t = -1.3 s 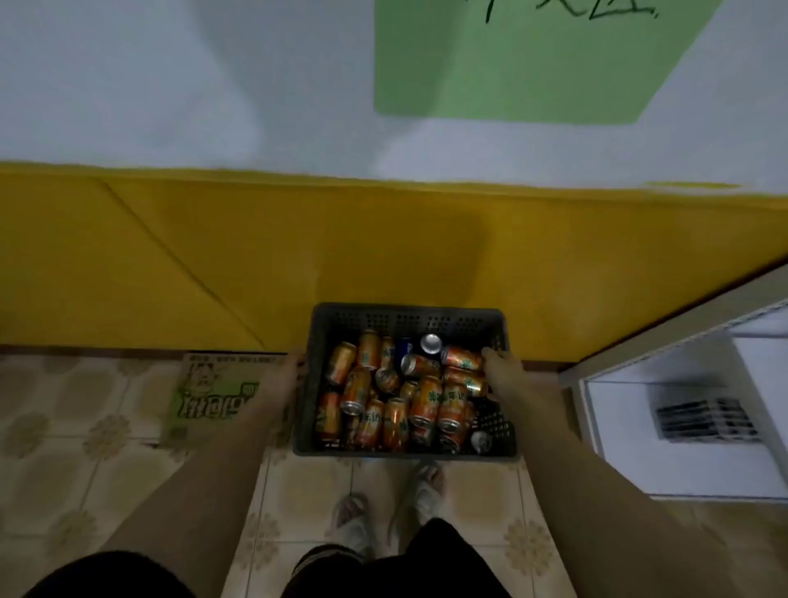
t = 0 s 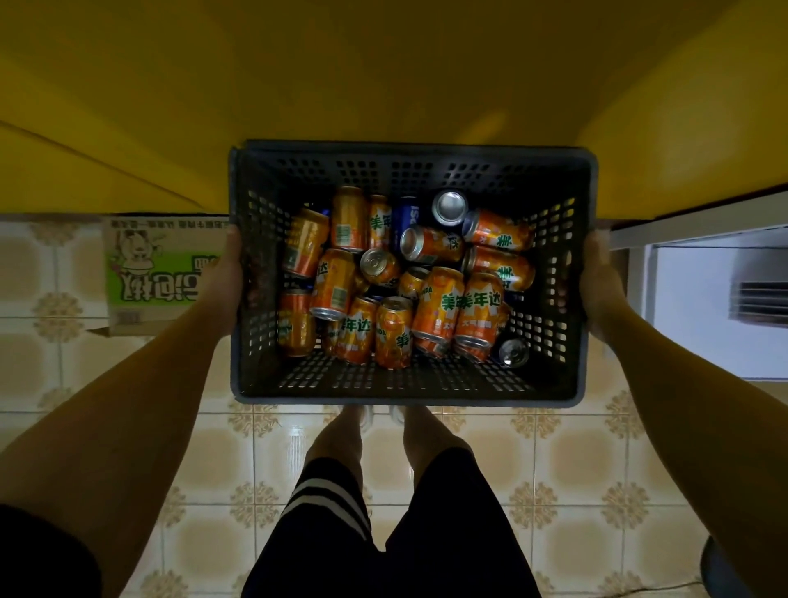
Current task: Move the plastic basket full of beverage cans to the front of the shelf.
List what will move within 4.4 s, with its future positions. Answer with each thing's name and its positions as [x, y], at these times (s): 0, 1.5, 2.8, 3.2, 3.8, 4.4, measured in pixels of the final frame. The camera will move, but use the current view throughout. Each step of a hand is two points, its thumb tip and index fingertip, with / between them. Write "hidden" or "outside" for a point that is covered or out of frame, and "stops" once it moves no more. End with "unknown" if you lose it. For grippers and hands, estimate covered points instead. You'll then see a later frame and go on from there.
dark plastic basket: [409, 276] outside outside outside outside outside
right hand: [595, 232]/[555, 269] outside outside outside outside outside

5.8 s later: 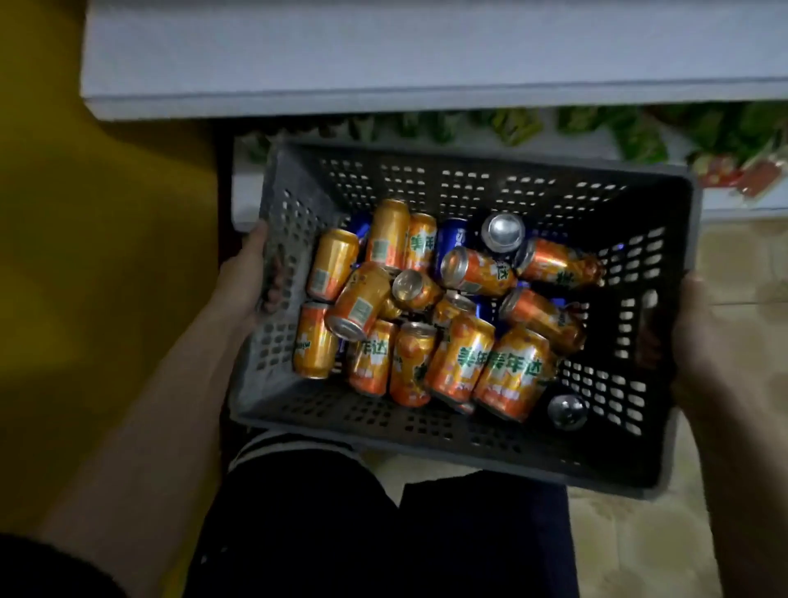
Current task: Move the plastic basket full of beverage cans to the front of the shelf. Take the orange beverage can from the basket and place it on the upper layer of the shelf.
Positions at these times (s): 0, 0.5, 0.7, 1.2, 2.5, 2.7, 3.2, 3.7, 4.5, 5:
dark plastic basket: [462, 314] [410, 293] [406, 285] [408, 272] [404, 280] stops
orange soda can: [461, 358] [461, 358] [461, 358] [461, 358] [461, 358] [410, 306] [406, 282] [365, 224] [232, 2] outside
left hand: [268, 219]/[284, 263] [308, 261]/[320, 284] [316, 260]/[329, 280] [315, 250]/[327, 270] [407, 294]/[405, 294] [400, 289]/[401, 289] [395, 274]/[397, 279] [340, 182]/[345, 181] [193, 17]/outside [197, 14]/outside
right hand: [686, 269]/[664, 328] [518, 264]/[504, 283] [502, 257]/[488, 272] [501, 247]/[490, 257] [409, 301]/[431, 289] [404, 297]/[428, 285] [396, 287]/[423, 268] [354, 206]/[385, 179] outside outside

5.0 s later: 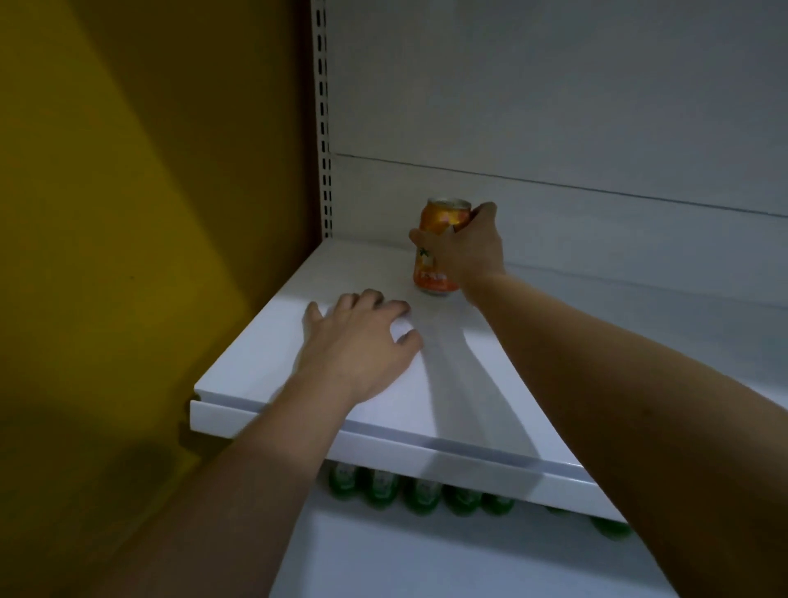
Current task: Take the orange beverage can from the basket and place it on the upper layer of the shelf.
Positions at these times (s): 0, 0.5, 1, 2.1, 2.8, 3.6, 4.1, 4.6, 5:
orange soda can: [441, 245] [419, 221] stops
orange soda can: outside outside outside outside outside outside outside [719, 494] [523, 274]
left hand: [413, 324]/[409, 299] [416, 322]/[407, 294] [413, 325]/[406, 298] outside outside outside outside [446, 377]/[437, 369] [421, 325]/[412, 304]
right hand: [412, 225]/[462, 218] [389, 212]/[439, 200] [398, 236]/[442, 231] outside outside outside outside [718, 405]/[660, 379] [508, 231]/[529, 234]

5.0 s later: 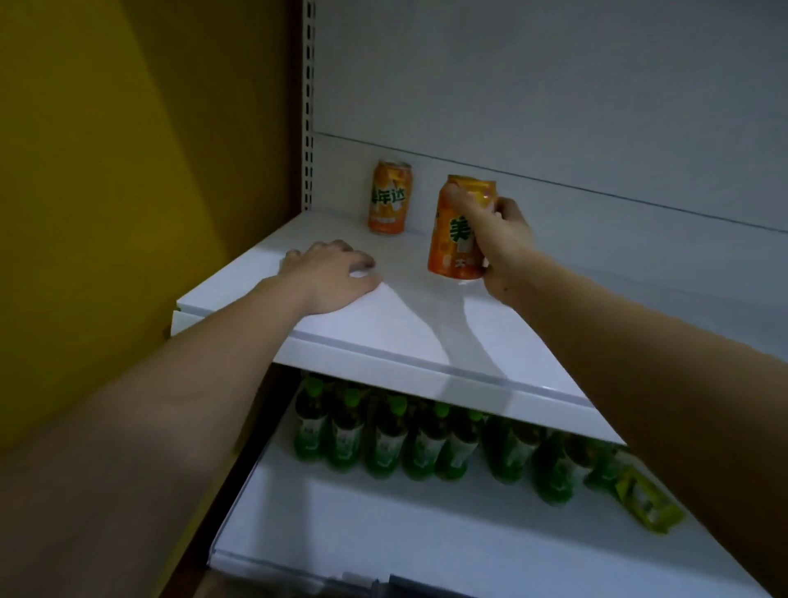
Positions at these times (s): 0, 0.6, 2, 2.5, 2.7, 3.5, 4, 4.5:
orange soda can: [462, 227] [424, 203] stops
orange soda can: outside outside outside outside outside outside outside [702, 589]
left hand: [380, 274]/[375, 262] [380, 270]/[380, 253] [546, 548]/[547, 557] outside outside outside outside [506, 429]/[526, 428]
right hand: [450, 190]/[473, 201] [411, 179]/[438, 184] outside/[575, 550] outside outside outside outside [694, 471]/[602, 466]

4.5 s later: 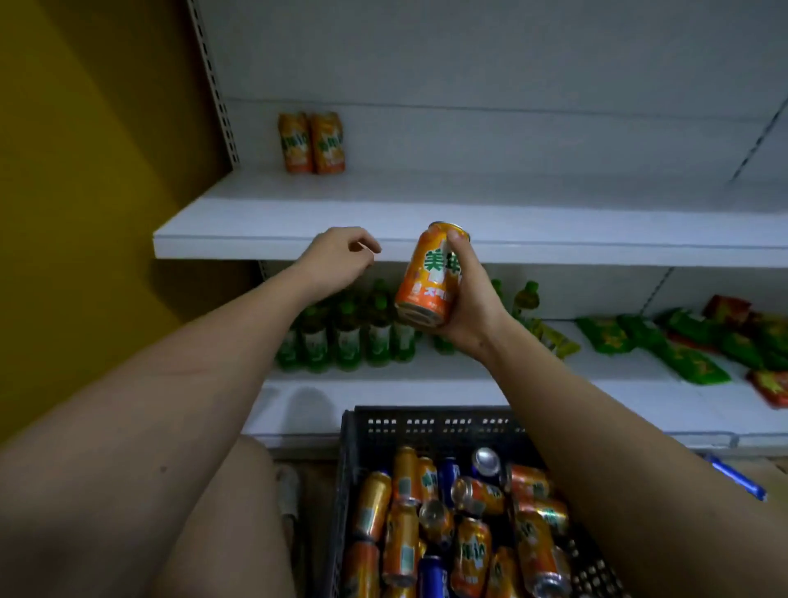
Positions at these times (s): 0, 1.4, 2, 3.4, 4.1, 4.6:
orange soda can: [432, 274] [360, 145] stops
orange soda can: [538, 554] [538, 554] [538, 554] [538, 554] [539, 540] [539, 457]
left hand: [369, 254]/[382, 252] [327, 196]/[325, 185] [329, 198]/[323, 188] [483, 428]/[488, 437] [504, 536]/[513, 544] [495, 428]/[498, 432]
right hand: [446, 237]/[420, 259] [348, 131]/[369, 123] [346, 155]/[372, 164] [495, 440]/[503, 438] [508, 541]/[548, 519] [522, 448]/[529, 435]

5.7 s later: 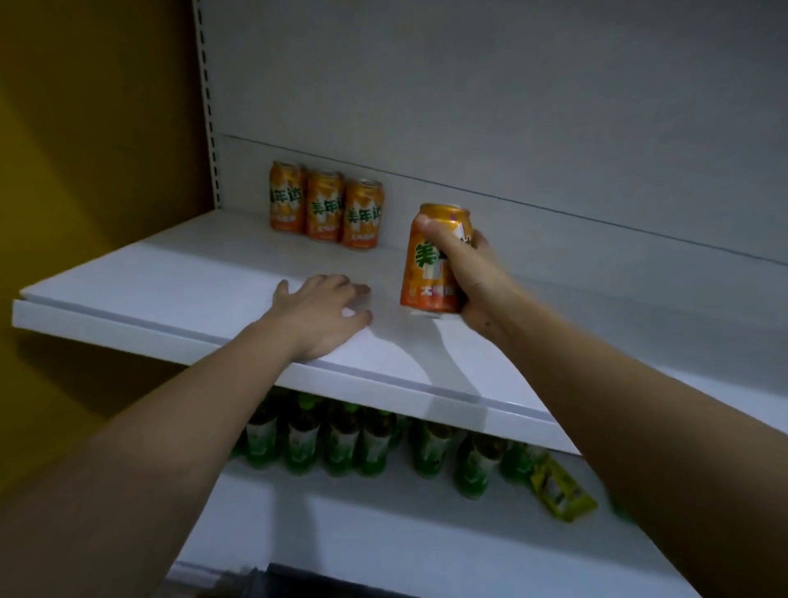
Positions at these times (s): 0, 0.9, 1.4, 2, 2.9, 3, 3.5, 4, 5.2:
orange soda can: [436, 258] [398, 223] stops
orange soda can: outside outside outside outside outside outside outside outside [542, 360]
left hand: [369, 308]/[369, 288] [369, 309]/[370, 285] [343, 297]/[328, 291] [417, 439]/[418, 443] outside outside outside outside [385, 313]/[380, 299]
right hand: [416, 226]/[437, 234] [384, 214]/[412, 212] [414, 251]/[421, 266] [445, 507]/[458, 483] outside outside outside outside [507, 311]/[499, 309]

